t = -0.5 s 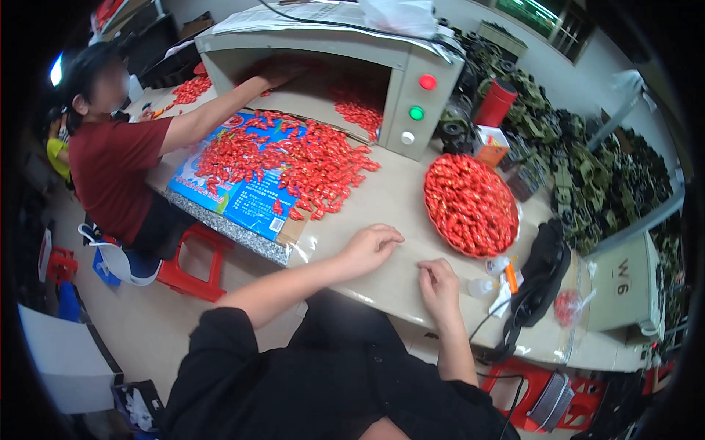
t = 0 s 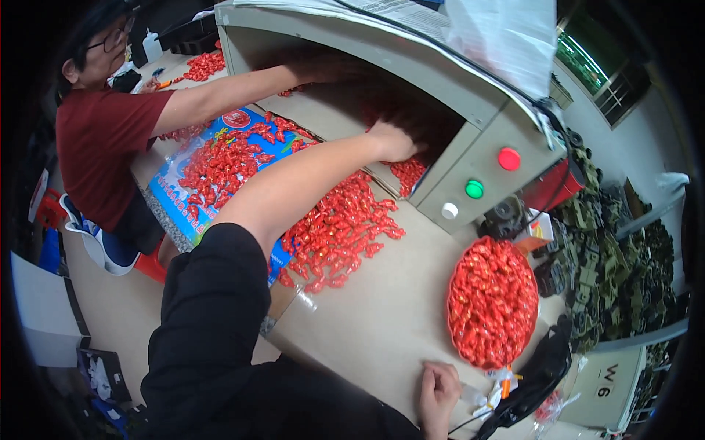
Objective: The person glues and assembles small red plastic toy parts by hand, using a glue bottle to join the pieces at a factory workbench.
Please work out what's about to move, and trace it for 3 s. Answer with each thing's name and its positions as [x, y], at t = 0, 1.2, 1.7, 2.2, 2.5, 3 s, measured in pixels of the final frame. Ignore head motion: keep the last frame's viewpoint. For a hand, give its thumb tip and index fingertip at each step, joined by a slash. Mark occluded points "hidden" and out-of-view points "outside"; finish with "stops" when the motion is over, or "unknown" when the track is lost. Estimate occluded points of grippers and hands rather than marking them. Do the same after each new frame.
small red plastic toy part: hidden hidden [284, 106] [247, 101] [230, 99] hidden
left hand: [422, 144]/[421, 125] [404, 100]/[407, 96] [287, 117]/[291, 95] [258, 106]/[256, 87] [237, 100]/[236, 90] [206, 108]/[214, 103]
right hand: [432, 372]/[429, 367] [429, 379]/[430, 371] [439, 377]/[439, 371] [449, 376]/[450, 368] [446, 364]/[450, 355] [442, 365]/[449, 352]

